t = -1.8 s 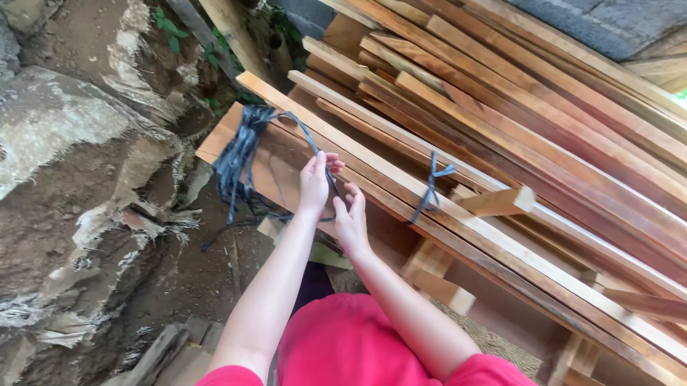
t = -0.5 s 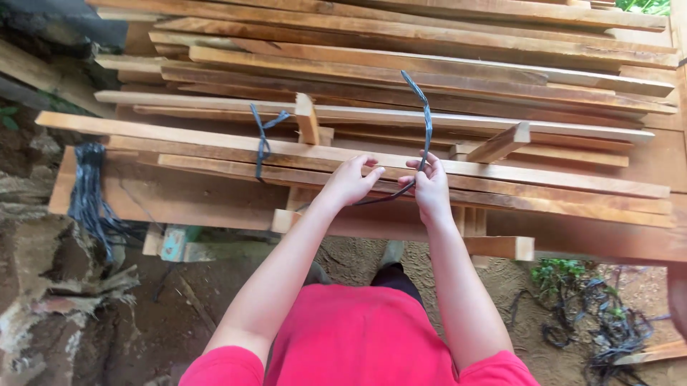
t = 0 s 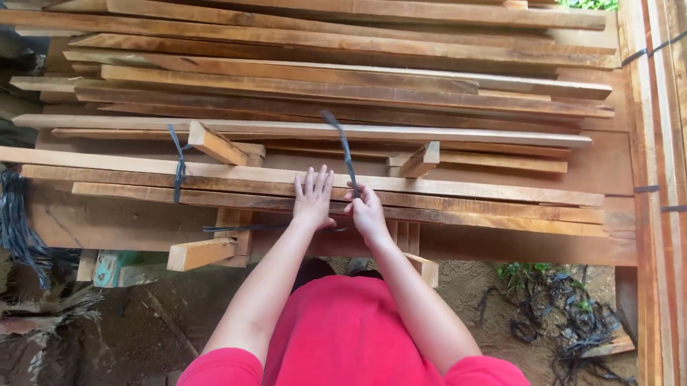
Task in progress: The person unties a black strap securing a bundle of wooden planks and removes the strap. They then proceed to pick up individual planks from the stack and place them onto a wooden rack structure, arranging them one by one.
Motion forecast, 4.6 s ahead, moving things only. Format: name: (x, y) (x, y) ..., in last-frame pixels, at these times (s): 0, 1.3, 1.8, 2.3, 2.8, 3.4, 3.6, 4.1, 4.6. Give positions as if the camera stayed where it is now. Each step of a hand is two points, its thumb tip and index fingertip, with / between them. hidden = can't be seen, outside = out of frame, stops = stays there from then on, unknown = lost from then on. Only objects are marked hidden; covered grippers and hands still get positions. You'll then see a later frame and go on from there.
black plastic strap: (354, 199) (353, 274) (357, 252) (351, 246) (353, 240) (367, 253) (366, 252) (368, 258) (374, 203)
left hand: (332, 225)/(329, 173) (329, 212)/(333, 177) (333, 211)/(335, 180) (357, 179)/(344, 184) (385, 163)/(381, 175) (368, 176)/(359, 184) (369, 180)/(363, 185) (367, 181)/(363, 184) (368, 175)/(367, 184)
right hand: (356, 203)/(348, 183) (361, 265)/(362, 273) (371, 235)/(365, 230) (360, 235)/(354, 233) (352, 246)/(348, 251) (370, 225)/(360, 229) (371, 220)/(361, 227) (371, 227)/(365, 239) (388, 181)/(366, 186)

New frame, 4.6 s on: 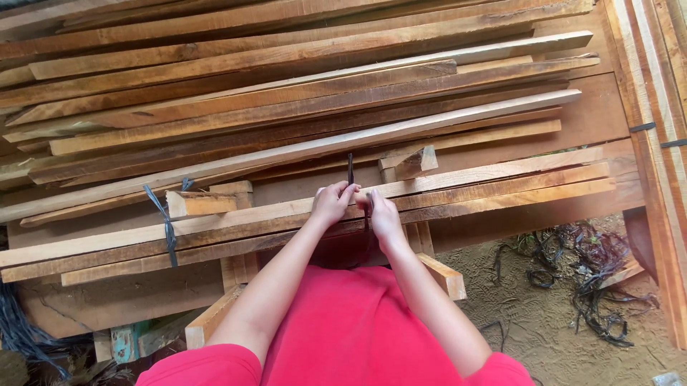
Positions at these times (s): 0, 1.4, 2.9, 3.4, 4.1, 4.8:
black plastic strap: (367, 214) (359, 188) (361, 195) (354, 190) (356, 197) (354, 191)
right hand: (376, 191)/(354, 201) (361, 192)/(358, 192) (360, 183)/(363, 186) (358, 193)/(354, 188) (357, 202)/(354, 198) (359, 186)/(352, 183)

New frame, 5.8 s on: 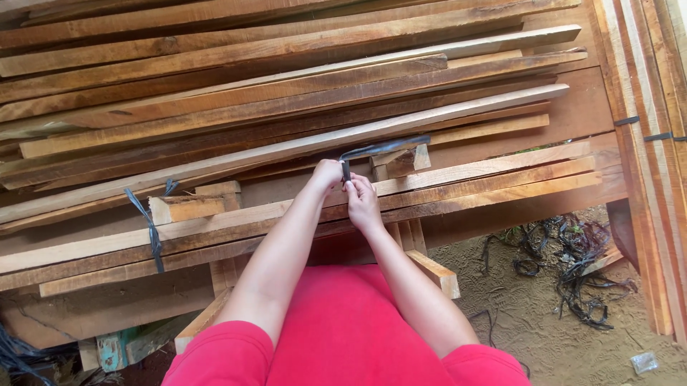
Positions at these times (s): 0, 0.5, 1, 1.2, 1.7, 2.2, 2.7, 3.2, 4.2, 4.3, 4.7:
black plastic strap: (346, 178) (345, 192) (354, 189) (354, 192) (346, 191) (344, 198) (355, 190) (353, 187) (349, 174) stops
left hand: (345, 168)/(349, 175) (339, 165)/(346, 172) (351, 183)/(351, 191) (351, 181)/(351, 192) (347, 173)/(352, 184) (347, 176)/(348, 191) (344, 171)/(349, 179) (349, 181)/(350, 182) (343, 162)/(345, 171) (346, 162)/(345, 170) (352, 163)/(358, 168)
right hand: (346, 184)/(343, 192) (348, 203)/(348, 205) (358, 193)/(357, 197) (359, 191)/(359, 196) (349, 201)/(347, 210) (345, 210)/(346, 217) (357, 182)/(350, 189) (358, 171)/(348, 179) (350, 170)/(347, 170) (353, 173)/(362, 168) (351, 178)/(348, 183)

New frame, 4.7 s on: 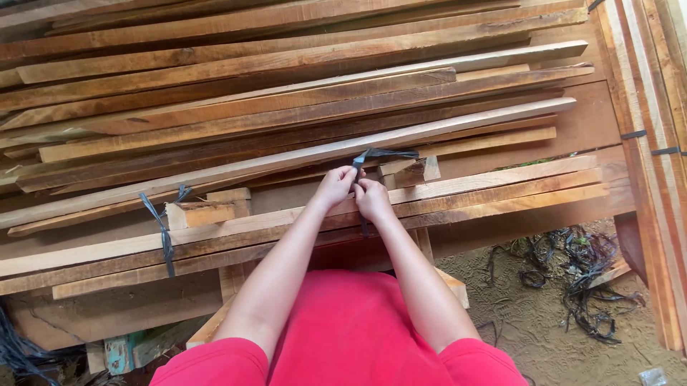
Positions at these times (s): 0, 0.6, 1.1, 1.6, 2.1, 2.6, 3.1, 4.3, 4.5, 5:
left hand: (358, 172)/(364, 177) (355, 195)/(355, 189) (354, 195)/(354, 194) (353, 197)/(353, 195) (354, 194)/(353, 192) (355, 191)/(353, 186) (356, 186)/(356, 194) (356, 167)/(362, 175) (350, 167)/(358, 174) (353, 174)/(359, 177)
right hand: (356, 187)/(353, 191) (354, 190)/(354, 196) (358, 199)/(351, 190) (359, 196)/(354, 192) (356, 196)/(358, 201) (361, 198)/(362, 197) (363, 196)/(368, 197) (356, 206)/(362, 213) (364, 202)/(361, 203) (368, 196)/(362, 195)

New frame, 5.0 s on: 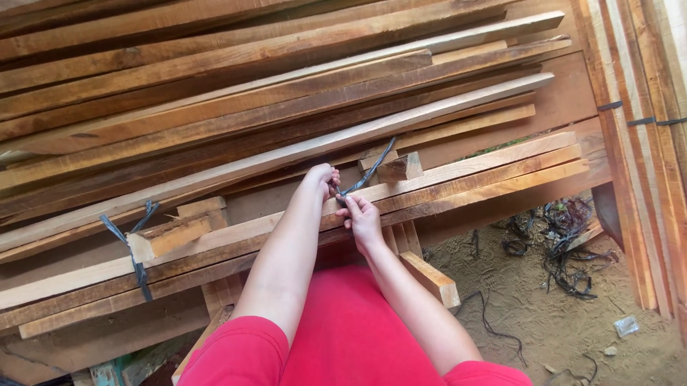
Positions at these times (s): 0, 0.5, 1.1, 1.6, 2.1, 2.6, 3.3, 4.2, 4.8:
black plastic strap: (341, 195) (340, 196) (340, 200) (340, 200) (340, 201) (355, 216) (355, 216) (355, 216) (337, 227)
left hand: (331, 168)/(338, 171) (326, 169)/(333, 171) (326, 169)/(334, 171) (323, 171)/(331, 172) (326, 173)/(335, 172) (305, 181)/(306, 181) (295, 271)/(282, 219) (300, 266)/(281, 246) (256, 243)/(273, 265)
right hand: (349, 198)/(343, 198) (344, 195)/(339, 198) (335, 207)/(341, 210) (334, 207)/(337, 213) (337, 211)/(339, 218) (338, 213)/(348, 197) (340, 261)/(328, 206) (327, 266)/(323, 210) (298, 251)/(325, 225)

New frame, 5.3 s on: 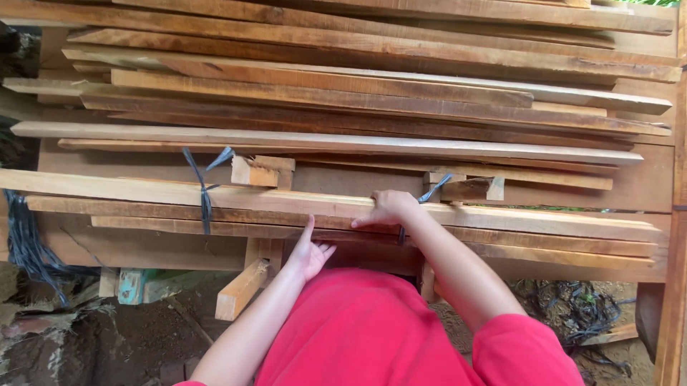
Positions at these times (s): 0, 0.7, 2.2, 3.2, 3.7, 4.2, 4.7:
black plastic strap: (408, 214) (420, 273) (399, 274) (400, 275) (405, 253) (406, 208) (401, 198)
tied bundle of wooden planks: (335, 219) (327, 249) (329, 249) (325, 246) (325, 230) (331, 213) (329, 210)
left hand: (312, 208)/(318, 230) (312, 250)/(321, 243) (315, 253)/(320, 244) (316, 253)/(323, 243) (301, 241)/(313, 237) (313, 206)/(312, 222) (302, 203)/(299, 212)
right hand: (354, 227)/(376, 205) (355, 277)/(357, 237) (336, 249)/(355, 239) (348, 273)/(349, 234) (345, 254)/(351, 215) (344, 228)/(355, 204) (347, 242)/(358, 193)

